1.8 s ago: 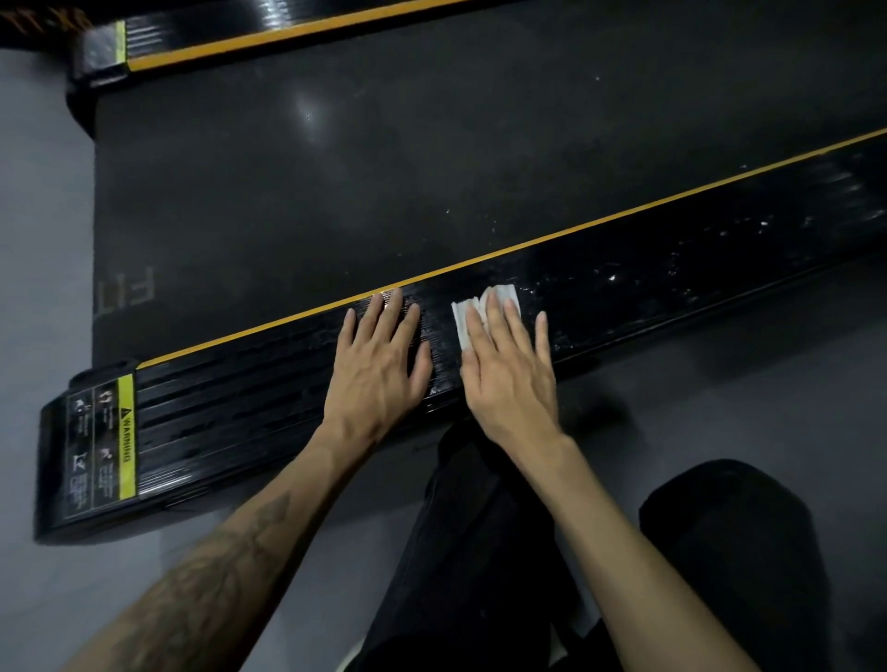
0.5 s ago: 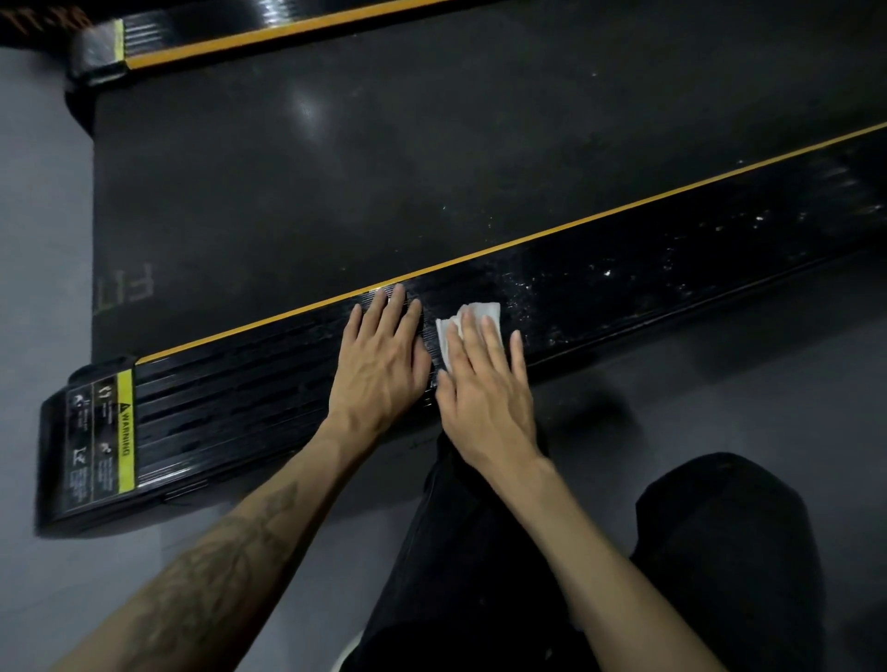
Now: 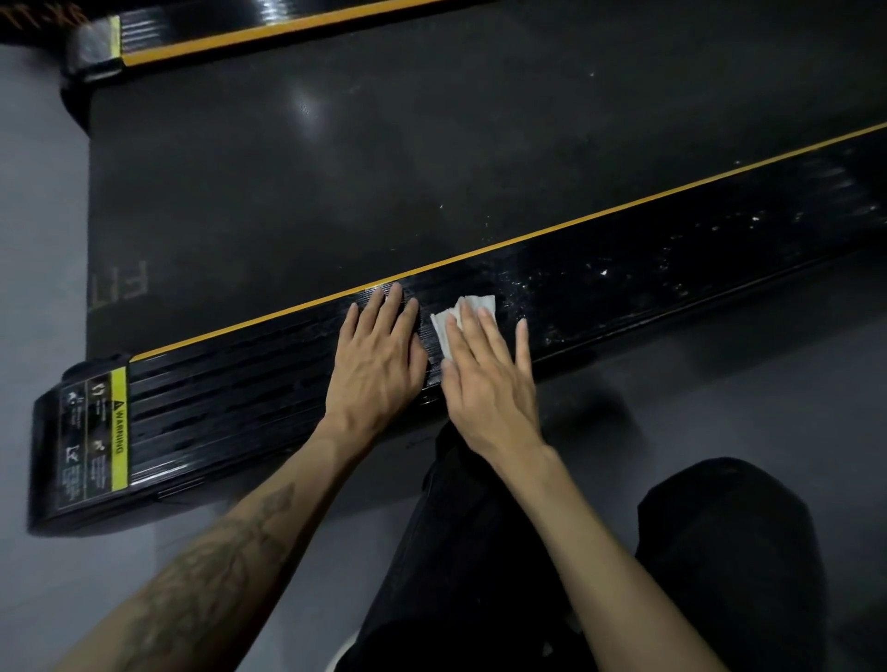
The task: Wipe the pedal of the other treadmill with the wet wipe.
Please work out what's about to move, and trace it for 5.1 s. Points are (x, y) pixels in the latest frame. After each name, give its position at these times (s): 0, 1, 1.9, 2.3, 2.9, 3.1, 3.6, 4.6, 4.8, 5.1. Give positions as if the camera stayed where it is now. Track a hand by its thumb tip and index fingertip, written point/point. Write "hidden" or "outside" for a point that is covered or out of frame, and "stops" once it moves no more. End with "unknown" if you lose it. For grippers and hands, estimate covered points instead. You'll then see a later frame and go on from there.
white wet wipe: (466, 327) (498, 350) (500, 358) (516, 352) (514, 337) (525, 352) (504, 338) (529, 312) (516, 322) (537, 306)
left hand: (414, 335)/(404, 302) (428, 334)/(417, 301) (426, 334)/(417, 314) (440, 329)/(433, 299) (445, 327)/(436, 292) (445, 325)/(436, 288) (448, 323)/(436, 286) stops
right hand: (449, 361)/(455, 314) (470, 384)/(486, 335) (472, 397)/(491, 343) (484, 388)/(508, 337) (495, 371)/(507, 322) (492, 388)/(515, 338) (476, 373)/(491, 323) (505, 338)/(521, 296) (493, 355)/(501, 307) (509, 334)/(527, 290)

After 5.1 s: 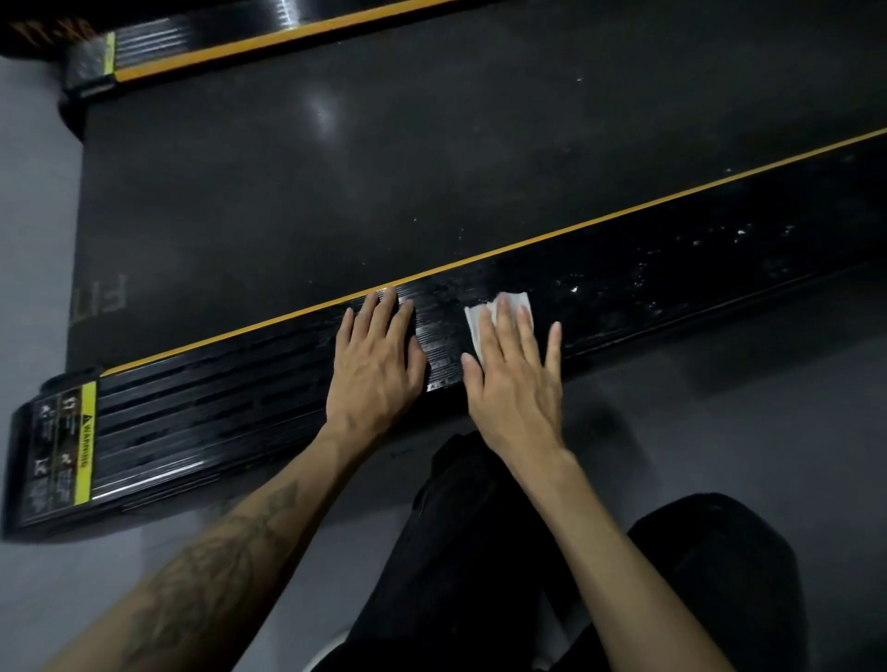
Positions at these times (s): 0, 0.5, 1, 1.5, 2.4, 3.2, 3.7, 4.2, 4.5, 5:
white wet wipe: (500, 324) (480, 325) (464, 309) (475, 299) (469, 287) (480, 279) (482, 294) (473, 300) (502, 307) (487, 312)
left hand: (412, 338)/(402, 304) (411, 335)/(401, 302) (409, 337)/(401, 301) (408, 335)/(398, 300) (403, 334)/(397, 300) (414, 335)/(409, 299) (419, 335)/(410, 304) (431, 329)/(419, 295) stops
right hand: (470, 354)/(492, 308) (444, 358)/(461, 310) (442, 338)/(447, 289) (453, 328)/(466, 287) (450, 316)/(458, 268) (456, 303)/(467, 263) (454, 323)/(464, 282) (457, 334)/(457, 293) (472, 339)/(487, 295) (465, 347)/(473, 301)

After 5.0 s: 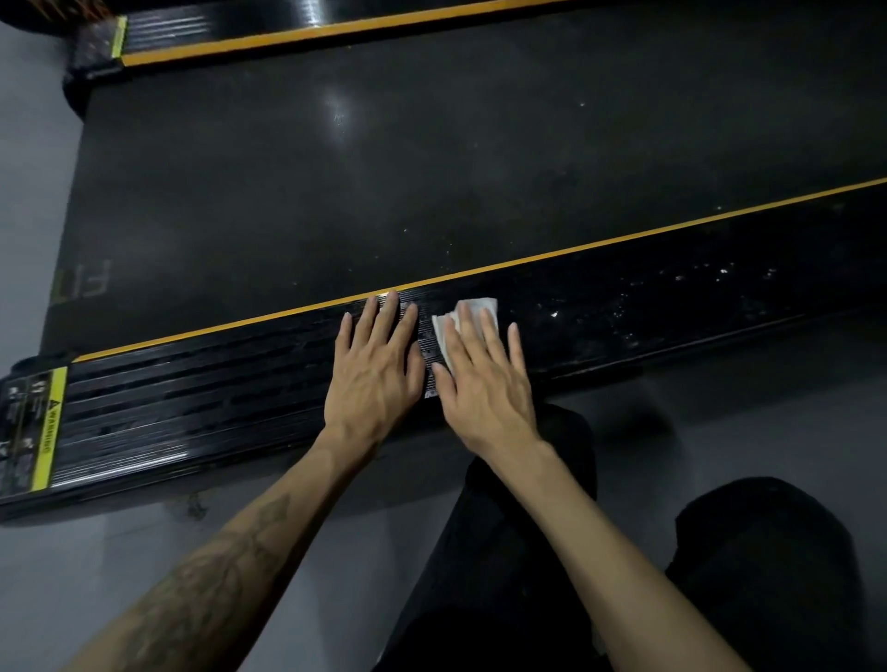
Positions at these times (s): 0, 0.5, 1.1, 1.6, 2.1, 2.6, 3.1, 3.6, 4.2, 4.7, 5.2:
white wet wipe: (466, 330) (466, 325) (494, 344) (482, 352) (482, 345) (500, 353) (514, 370) (508, 371) (528, 352) (554, 351) (539, 345)
left hand: (413, 344)/(406, 306) (422, 351)/(412, 309) (425, 352)/(417, 310) (427, 353)/(421, 315) (435, 347)/(422, 320) (440, 342)/(431, 311) (451, 336)/(442, 300) (453, 336)/(443, 302) (463, 334)/(446, 301) (468, 333)/(450, 297) (468, 333)/(451, 297)
right hand: (440, 363)/(453, 318) (449, 354)/(454, 314) (466, 374)/(483, 327) (461, 384)/(469, 338) (470, 374)/(473, 332) (485, 382)/(493, 337) (483, 405)/(501, 352) (482, 405)/(494, 355) (512, 383)/(519, 336) (526, 378)/(546, 332) (513, 374)/(527, 327)

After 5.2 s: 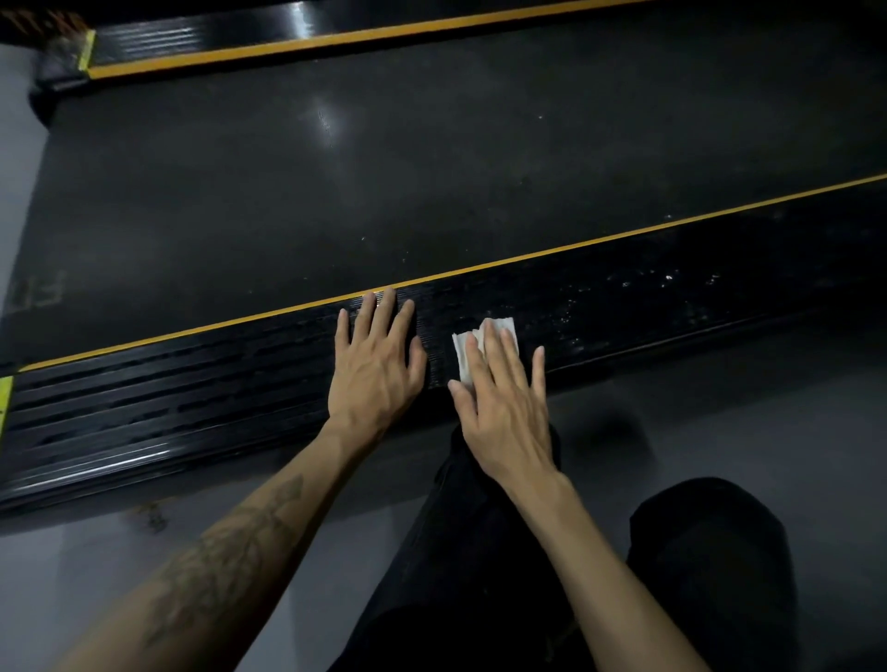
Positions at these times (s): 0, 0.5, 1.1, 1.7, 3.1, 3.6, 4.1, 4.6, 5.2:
white wet wipe: (485, 351) (464, 349) (465, 348) (484, 331) (479, 327) (468, 313) (472, 299) (482, 300) (447, 291)
right hand: (458, 379)/(475, 333) (435, 387)/(451, 338) (433, 403)/(443, 347) (450, 362)/(465, 317) (450, 359)/(459, 316) (445, 341)/(447, 302) (454, 324)/(455, 284) (456, 325)/(468, 283) (430, 315)/(428, 276)

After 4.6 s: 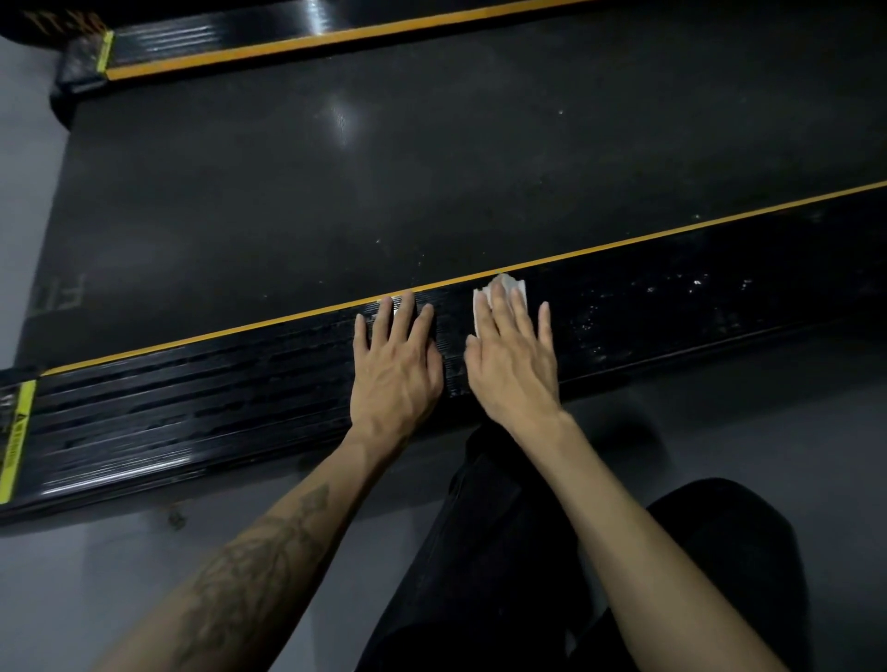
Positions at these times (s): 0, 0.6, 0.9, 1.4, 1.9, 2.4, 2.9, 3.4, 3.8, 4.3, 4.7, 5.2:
white wet wipe: (500, 306) (464, 297) (475, 295) (484, 295) (499, 289) (520, 297) (530, 316) (511, 321) (516, 325) (525, 321) (526, 326) (542, 337)
left hand: (429, 342)/(422, 310) (431, 340)/(423, 308) (430, 342)/(423, 308) (440, 344)/(431, 307) (451, 347)/(445, 302) (457, 342)/(449, 303) (461, 341)/(450, 300) (461, 340)/(449, 302) (460, 340)/(450, 302) (463, 340)/(452, 300) (465, 340)/(451, 300) (471, 342)/(459, 301)
right hand: (473, 332)/(485, 288) (447, 321)/(444, 281) (453, 316)/(456, 276) (465, 320)/(468, 275) (484, 312)/(483, 272) (505, 323)/(505, 282) (499, 345)/(513, 299) (482, 355)/(490, 311) (491, 359)/(496, 315) (503, 354)/(509, 308) (506, 359)/(511, 315) (520, 368)/(532, 322)

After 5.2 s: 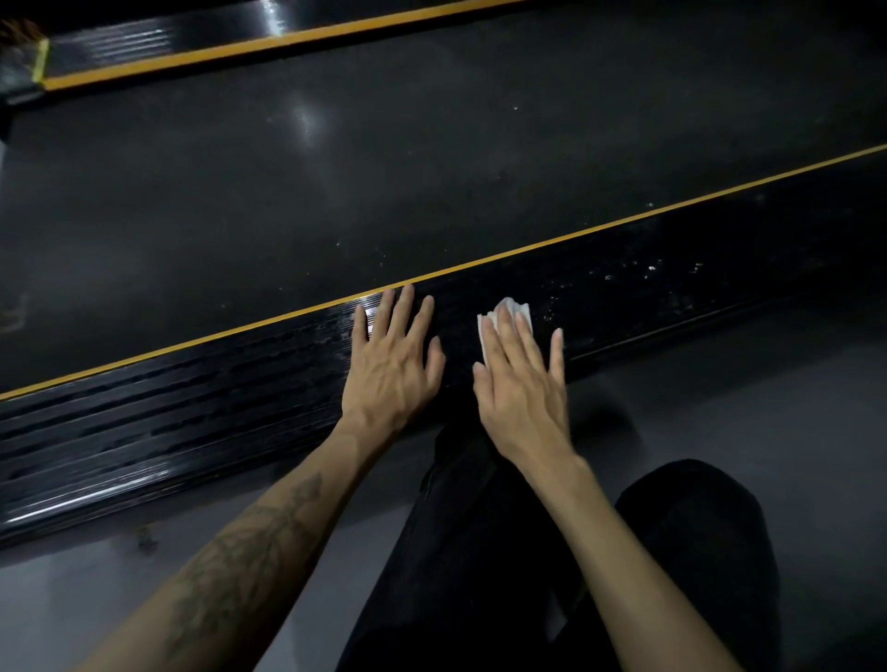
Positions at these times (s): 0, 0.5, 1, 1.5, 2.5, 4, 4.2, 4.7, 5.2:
white wet wipe: (504, 330) (509, 351) (491, 357) (498, 351) (553, 349) (533, 315) (530, 325) (530, 329) (532, 332)
left hand: (435, 339)/(421, 299) (434, 338)/(422, 296) (447, 330)/(426, 293) (452, 330)/(431, 288) (454, 328)/(432, 289) stops
right hand: (484, 363)/(494, 316) (476, 388)/(493, 337) (467, 398)/(476, 346) (481, 391)/(484, 339) (524, 384)/(540, 335) (506, 345)/(517, 303) (491, 358)/(512, 314) (494, 367)/(514, 319) (503, 366)/(514, 323)

